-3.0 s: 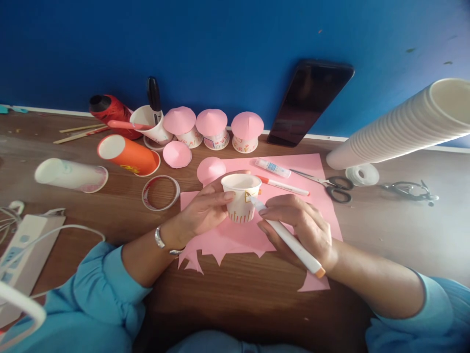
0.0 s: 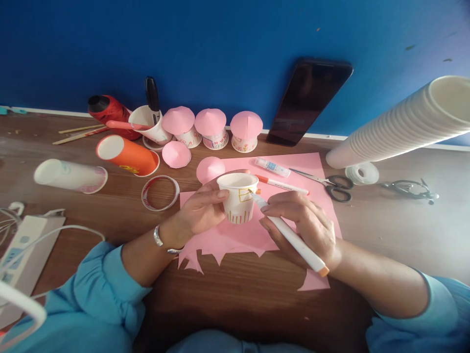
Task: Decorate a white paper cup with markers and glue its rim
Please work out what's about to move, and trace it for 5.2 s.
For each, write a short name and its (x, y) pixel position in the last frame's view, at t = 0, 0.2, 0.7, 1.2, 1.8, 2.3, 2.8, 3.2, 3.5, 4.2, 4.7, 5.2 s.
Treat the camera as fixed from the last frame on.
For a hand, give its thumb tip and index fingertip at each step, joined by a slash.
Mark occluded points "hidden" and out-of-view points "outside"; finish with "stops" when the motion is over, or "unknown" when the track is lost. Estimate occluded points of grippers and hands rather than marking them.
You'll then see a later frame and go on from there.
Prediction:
small white paper cup with orange drawings: (238, 198) (237, 196) (236, 196) (234, 194) (238, 184) (235, 186) (237, 183) (238, 185) (240, 185) (241, 184) (237, 184) (236, 186)
white marker with orange tip: (294, 238) (292, 242) (291, 243) (290, 206) (275, 206) (272, 206) (282, 207) (288, 233) (283, 231) (278, 234) (284, 230) (287, 224)
left hand: (230, 189)/(246, 163) (228, 187)/(248, 165) (228, 187)/(247, 164) (226, 185)/(242, 161) (234, 192)/(251, 177) (253, 211)/(258, 186) (236, 192)/(245, 171) (244, 196)/(248, 175) (246, 198)/(244, 177) (254, 201)/(240, 174) (250, 197)/(243, 176) (247, 198)/(246, 173)
right hand: (265, 216)/(261, 215) (264, 218)/(259, 220) (264, 222)/(260, 223) (257, 210)/(262, 197) (259, 203)/(252, 195) (255, 209)/(249, 200) (262, 212)/(254, 190) (266, 220)/(263, 214) (263, 219)/(260, 217) (260, 220)/(254, 217) (264, 216)/(260, 212) (267, 209)/(264, 208)

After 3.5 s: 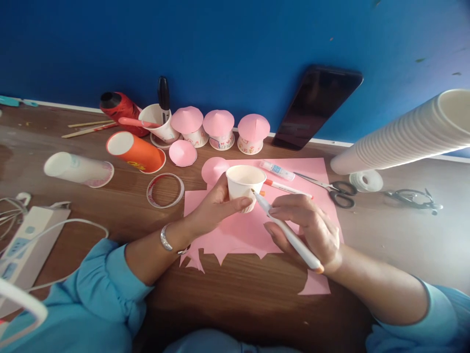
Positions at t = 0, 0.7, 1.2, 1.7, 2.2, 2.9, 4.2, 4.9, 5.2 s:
left hand: (251, 199)/(249, 179) (260, 203)/(245, 176) (256, 198)/(249, 178) (252, 199)/(251, 175) (250, 197)/(252, 176) (251, 200)/(252, 180) (259, 202)/(252, 177) (252, 199)/(257, 183) (247, 198)/(253, 183)
right hand: (268, 221)/(266, 218) (265, 222)/(260, 218) (269, 218)/(267, 213) (273, 211)/(271, 210) (270, 213)/(268, 212) (268, 223)/(265, 223) (269, 216)/(264, 213) (270, 216)/(267, 213) (271, 212)/(270, 210)

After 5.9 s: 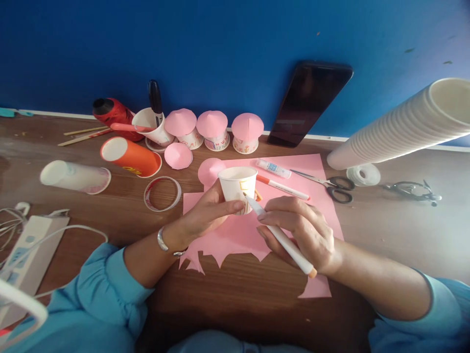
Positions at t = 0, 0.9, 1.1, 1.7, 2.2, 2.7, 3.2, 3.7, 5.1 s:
white marker with orange tip: (281, 236) (285, 235) (281, 236) (286, 229) (286, 228) (286, 235) (286, 233) (281, 236) (275, 186)
right hand: (263, 222)/(260, 222) (266, 218)/(263, 215) (263, 223)/(259, 220) (268, 214)/(263, 213) (268, 213)/(262, 211) (268, 219)/(263, 220) (267, 217)/(263, 215) (265, 220)/(261, 219) (252, 206)/(257, 169)

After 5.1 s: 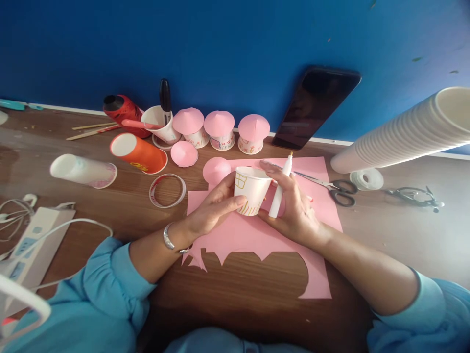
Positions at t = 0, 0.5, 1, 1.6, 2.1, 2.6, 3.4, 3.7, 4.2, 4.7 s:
small white paper cup with orange drawings: (250, 190) (248, 189) (243, 190) (240, 192) (242, 193) (242, 193) stops
white marker with orange tip: (281, 186) (286, 185) (282, 187) (303, 241) (295, 236) (294, 234) (295, 233) (296, 233) (298, 232) (297, 229)
right hand: (256, 205)/(264, 169) (257, 206)/(276, 162) (259, 205)/(275, 166) (275, 221)/(270, 219) (271, 219)/(265, 216) (271, 217)/(266, 216) (272, 217)/(268, 216) (274, 216)/(268, 216) (275, 213)/(269, 212) (277, 213)/(269, 211)

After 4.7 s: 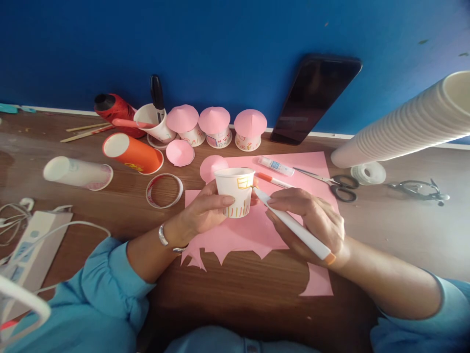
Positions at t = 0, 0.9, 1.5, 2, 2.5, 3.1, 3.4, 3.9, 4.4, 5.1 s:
small white paper cup with orange drawings: (235, 191) (238, 192) (238, 192) (238, 193) (237, 192) (246, 184) (247, 184) (246, 184) (246, 183) (239, 192)
white marker with orange tip: (295, 227) (291, 240) (292, 239) (292, 244) (302, 198) (284, 182) (285, 180) (283, 179) (291, 171) (281, 182)
left hand: (235, 198)/(251, 173) (242, 202)/(255, 180) (242, 202)/(255, 185) (243, 201)/(255, 185) (240, 201)/(254, 182) (250, 206)/(240, 151) (258, 216)/(238, 148) (256, 214)/(237, 156) (250, 205)/(236, 169) (256, 219)/(229, 163)
right hand: (275, 211)/(266, 209) (270, 220)/(262, 218) (272, 218)/(263, 218) (267, 224)/(261, 223) (270, 209)/(272, 189) (258, 205)/(264, 168) (258, 205)/(266, 164) (258, 202)/(262, 163) (277, 186)/(267, 166) (280, 191)/(264, 181)

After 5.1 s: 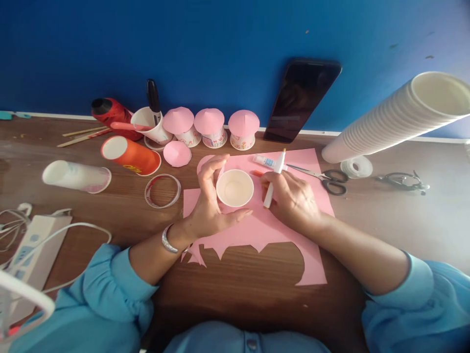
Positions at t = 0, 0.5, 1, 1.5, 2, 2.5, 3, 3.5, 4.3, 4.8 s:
small white paper cup with orange drawings: (235, 188) (235, 187) (235, 187) (235, 187) (235, 187) (235, 187) (235, 187) (235, 189) (237, 186) (236, 179)
white marker with orange tip: (275, 178) (314, 221) (285, 242) (388, 287) (326, 259) (314, 246) (288, 180) (285, 175) stops
orange marker cap: hidden hidden hidden (264, 229) (266, 233) (259, 244) (264, 168) stops
white marker with red cap: (286, 185) (286, 185) (286, 185) (286, 185) (286, 185) (286, 185) (286, 185) (284, 186) (300, 197) (296, 208)
left hand: (252, 213)/(224, 161) (270, 265)/(268, 250) (268, 245)/(266, 247) (259, 224)/(257, 226) (268, 232)/(262, 232) (261, 246)/(261, 244) (239, 219)/(221, 158) (236, 199)/(232, 166) (236, 199)/(235, 161) (222, 209)/(226, 223)
right hand: (274, 187)/(258, 178) (278, 216)/(276, 207) (274, 240)/(256, 227) (346, 258)/(312, 244) (292, 246)/(297, 252) (304, 250)/(301, 246) (293, 181)/(283, 176) (288, 187)/(276, 182) (296, 194)/(296, 191) (305, 196)/(293, 194)

